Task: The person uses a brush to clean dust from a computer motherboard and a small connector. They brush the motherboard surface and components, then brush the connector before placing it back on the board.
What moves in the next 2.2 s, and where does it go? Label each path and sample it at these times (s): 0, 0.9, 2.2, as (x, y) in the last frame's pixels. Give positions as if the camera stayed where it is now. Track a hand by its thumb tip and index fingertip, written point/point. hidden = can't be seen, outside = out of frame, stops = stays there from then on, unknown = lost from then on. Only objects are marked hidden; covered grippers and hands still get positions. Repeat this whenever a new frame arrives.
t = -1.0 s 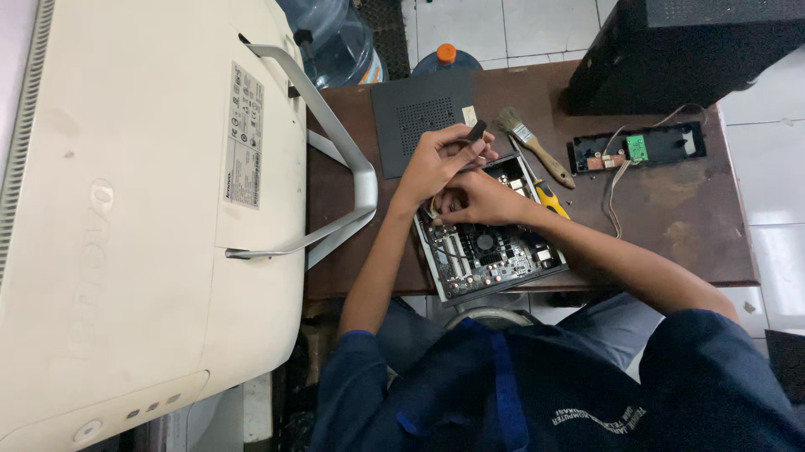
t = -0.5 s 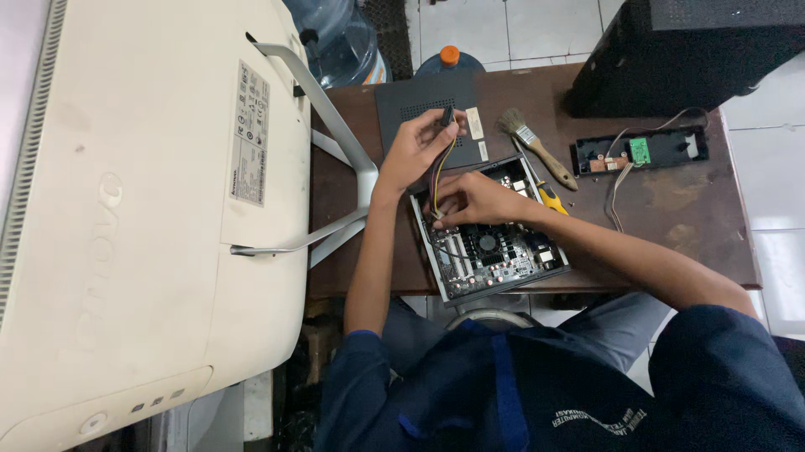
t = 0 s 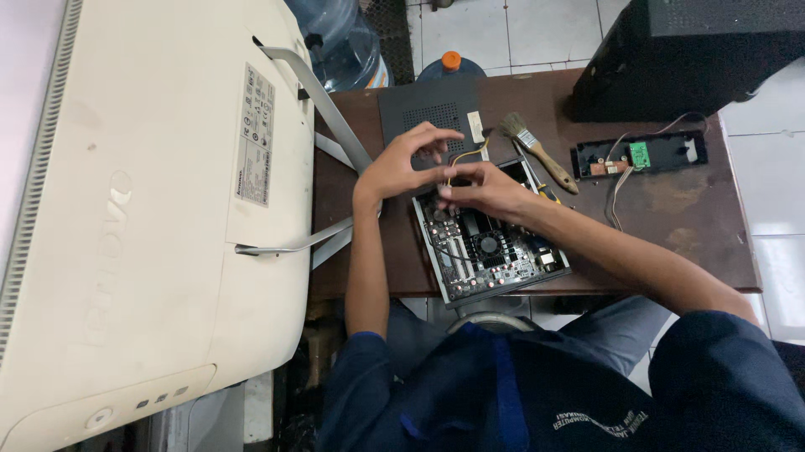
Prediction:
yellow and black power cable with connectors: (460, 156) (468, 174) (430, 208)
left hand: (458, 173)/(460, 138) (464, 184)/(465, 133) (433, 119)/(448, 111)
right hand: (443, 194)/(435, 180) (468, 186)/(455, 153) (434, 222)/(431, 214)

